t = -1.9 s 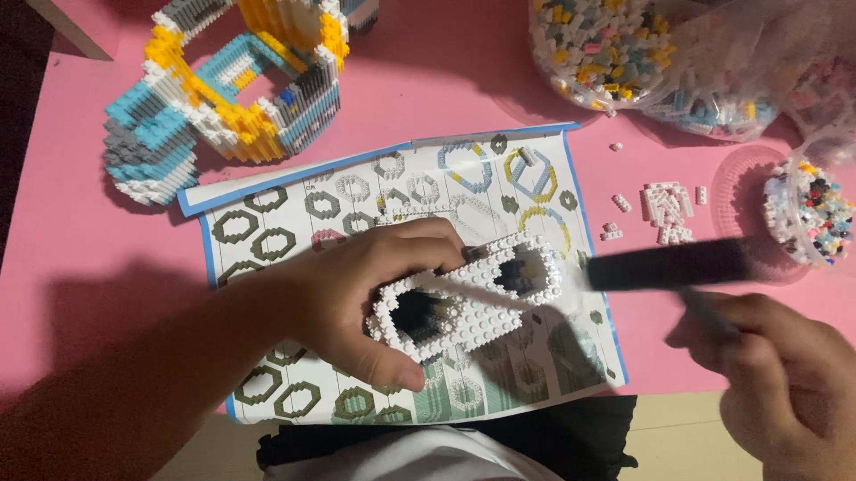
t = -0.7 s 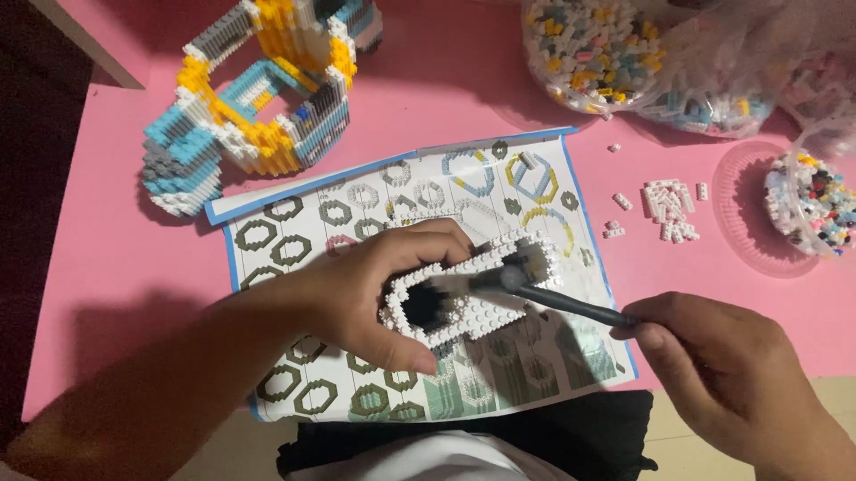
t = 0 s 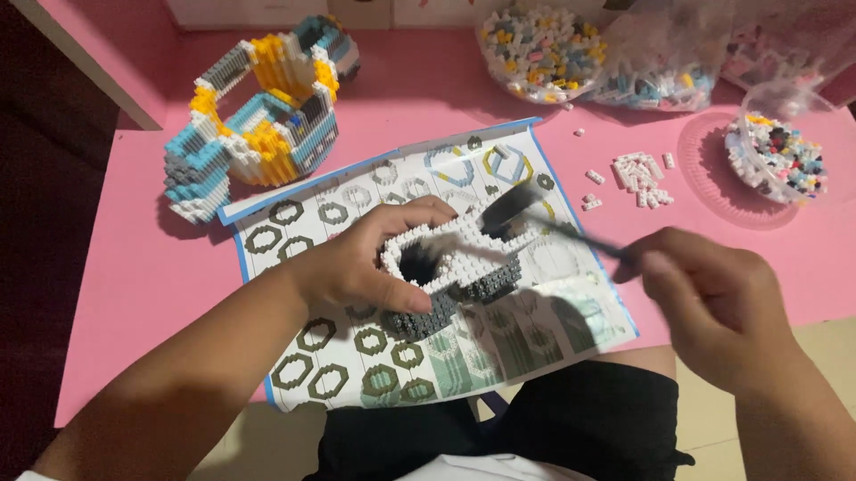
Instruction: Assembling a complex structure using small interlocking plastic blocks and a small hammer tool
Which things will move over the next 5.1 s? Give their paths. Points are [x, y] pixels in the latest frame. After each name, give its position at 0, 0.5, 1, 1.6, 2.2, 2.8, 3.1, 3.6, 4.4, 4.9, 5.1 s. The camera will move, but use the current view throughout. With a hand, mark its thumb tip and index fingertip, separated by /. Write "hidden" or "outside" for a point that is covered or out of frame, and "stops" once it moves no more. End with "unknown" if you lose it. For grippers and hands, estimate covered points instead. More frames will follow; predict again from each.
small black hammer: [568, 231] [557, 243] [612, 52] [611, 131] [538, 195] [519, 209] [571, 99] [489, 102] [473, 118] [486, 137] [490, 138]
white and dark gray block legs assembly: [455, 265] [453, 271] [446, 260] [453, 238] [452, 233] [445, 238] [454, 248] [445, 209] [439, 214] stops
left hand: [420, 303]/[450, 222] [419, 300]/[450, 221] [398, 284]/[441, 225] [431, 256]/[447, 242] [429, 250]/[455, 230] [422, 255]/[453, 244] [402, 307]/[438, 235] [405, 222]/[388, 135] [429, 213]/[408, 167] [425, 189]/[409, 164] [428, 185]/[415, 170]
right hand: [647, 259]/[620, 281] [650, 259]/[620, 285] [627, 75]/[603, 135] [601, 128]/[583, 147] [557, 149]/[578, 170] [539, 158]/[563, 183] [586, 193]/[547, 172] [500, 177]/[518, 171] [499, 213]/[474, 163] [519, 160]/[547, 187] [520, 164]/[544, 179]

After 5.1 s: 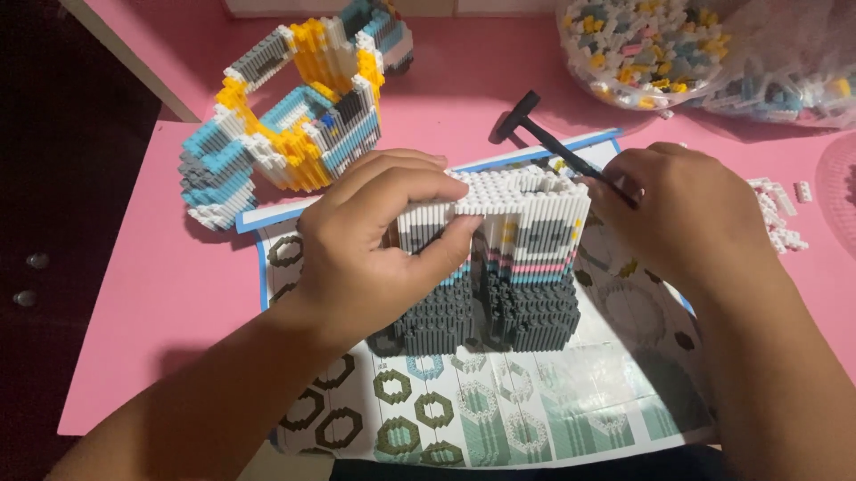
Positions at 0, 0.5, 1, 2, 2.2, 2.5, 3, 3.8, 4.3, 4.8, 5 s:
white and dark gray block legs assembly: [490, 258] [493, 256] [493, 261] [485, 217] [491, 211] [496, 211] [498, 214] [493, 219] [480, 226] [489, 294] [484, 298]
left hand: [473, 211]/[458, 191] [481, 217]/[474, 213] [492, 231]/[482, 229] [480, 254]/[486, 230] [488, 258]/[476, 250] [495, 256]/[476, 257] [499, 260]/[474, 256] [491, 281]/[507, 215] [467, 288]/[448, 130] [465, 324]/[489, 219] [453, 322]/[509, 248]
right hand: [596, 183]/[625, 203] [504, 211]/[506, 197] [517, 234]/[508, 212] [534, 264]/[525, 287] [515, 268]/[496, 282] [527, 281]/[506, 270] [532, 272]/[509, 279] [602, 244]/[566, 241] [535, 239]/[529, 141] [568, 348]/[559, 228] [552, 357]/[543, 249]

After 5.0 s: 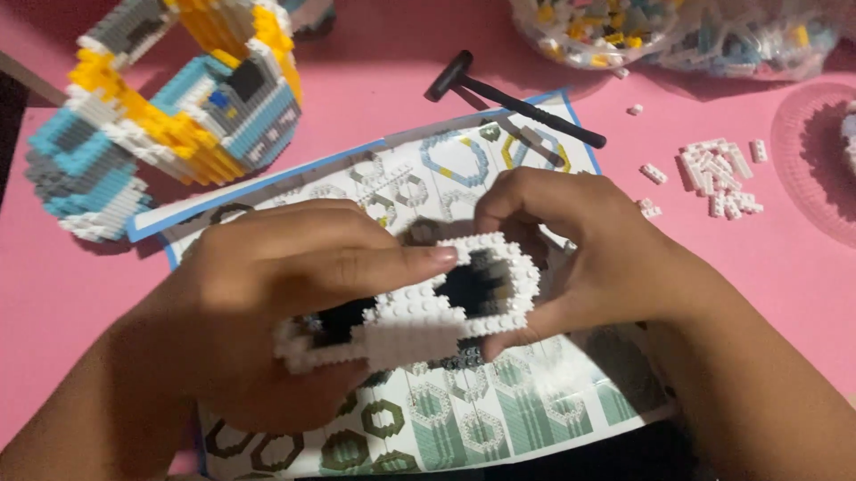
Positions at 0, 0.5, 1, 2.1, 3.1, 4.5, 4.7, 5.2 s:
small black hammer: [514, 106] [514, 106] [514, 106] [514, 106] [514, 106] [514, 106] [514, 106] [534, 42]
white and dark gray block legs assembly: [417, 307] [414, 310] [405, 310] [390, 311] [448, 271] [465, 264] [460, 269] [454, 284]
left hand: [371, 350]/[434, 254] [382, 380]/[428, 256] [312, 449]/[412, 241] [330, 421]/[336, 280] [341, 356]/[402, 221] [426, 305]/[419, 234] [421, 317]/[419, 233] [390, 337]/[440, 235]
right hand: [502, 360]/[488, 240] [514, 366]/[449, 244] [527, 400]/[447, 245] [479, 407]/[427, 261] [513, 290]/[517, 206] [512, 307]/[521, 197] [656, 170]/[569, 106] [605, 90]/[598, 95]

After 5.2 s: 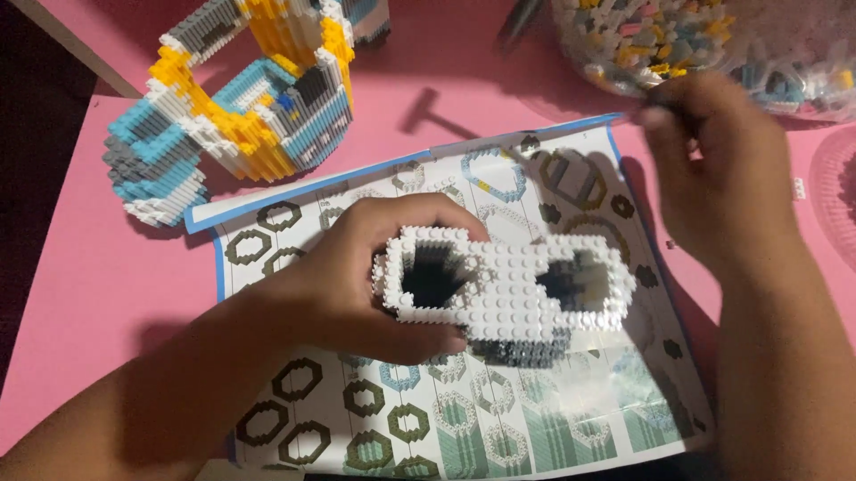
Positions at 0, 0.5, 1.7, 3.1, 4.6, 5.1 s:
small black hammer: [588, 64] [779, 154] [772, 105] [494, 203] stops
white and dark gray block legs assembly: [506, 291] [497, 341] [496, 342] [531, 285] [513, 291] [509, 293]
left hand: [449, 336]/[489, 243] [428, 362]/[493, 283] [416, 338]/[500, 278] [473, 384]/[493, 324] [473, 270]/[470, 302] [476, 286]/[471, 313]
right hand: [652, 115]/[645, 120] [736, 81]/[709, 160] [732, 73]/[702, 134] [614, 210]/[562, 171] [566, 249]/[579, 290] [546, 310]/[570, 299]

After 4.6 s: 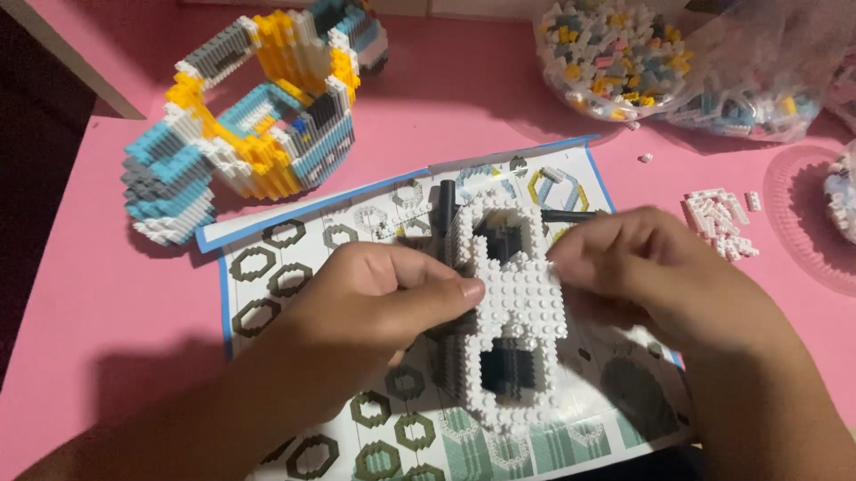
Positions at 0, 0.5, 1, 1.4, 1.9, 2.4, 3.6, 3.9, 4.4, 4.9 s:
white and dark gray block legs assembly: [511, 305] [506, 307] [515, 313] [540, 310] [544, 330] [571, 385] [567, 377] [571, 383] [625, 388] [629, 386]
left hand: [475, 287]/[472, 316] [476, 301]/[471, 327] [452, 278]/[465, 230] [509, 342]/[522, 255] [522, 415]/[514, 271] outside/[564, 373] [546, 369]/[516, 392] [553, 399]/[529, 405] [672, 460]/[670, 340] [656, 475]/[656, 339]
right hand: [557, 265]/[570, 302] [540, 322]/[562, 311] [553, 300]/[565, 293] [563, 251]/[550, 260] [745, 256]/[710, 279] [586, 440]/[591, 427] [588, 418]/[606, 412] [595, 429]/[610, 410] [619, 422]/[612, 383] [631, 419]/[627, 381]

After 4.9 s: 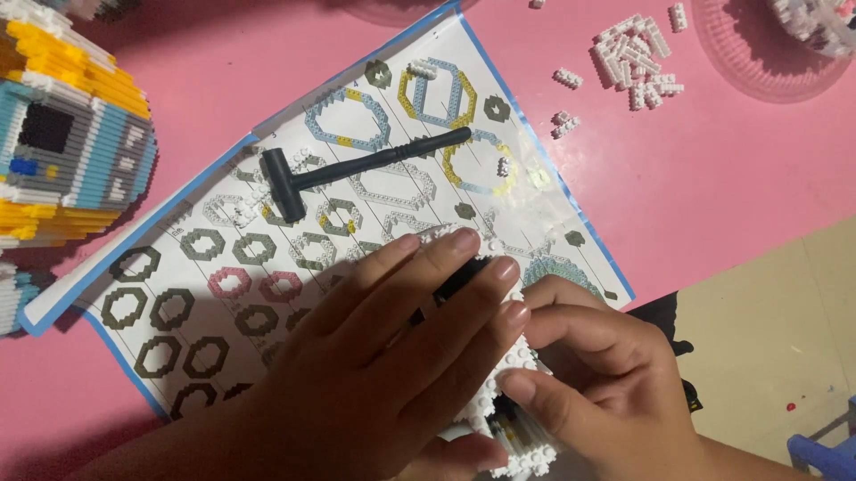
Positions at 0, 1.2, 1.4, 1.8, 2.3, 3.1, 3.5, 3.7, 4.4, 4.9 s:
white and dark gray block legs assembly: [498, 358] [506, 356] [507, 361] [511, 361] [484, 362] [480, 363] [463, 335] [464, 336] [467, 329] [460, 328]
left hand: [512, 461]/[512, 311] [509, 465]/[498, 341] [504, 456]/[497, 337] [504, 465]/[507, 336] outside/[479, 336] outside/[472, 348] [474, 462]/[444, 314] [472, 461]/[442, 324] [473, 463]/[428, 337] [425, 363]/[428, 329]
right hand: [512, 378]/[504, 342] [503, 386]/[497, 346] [503, 388]/[494, 344] [502, 388]/[493, 352] [508, 338]/[508, 356] [512, 332]/[512, 346] [497, 291]/[503, 316] [496, 299]/[498, 328] [498, 323]/[492, 307] [487, 323]/[496, 322]

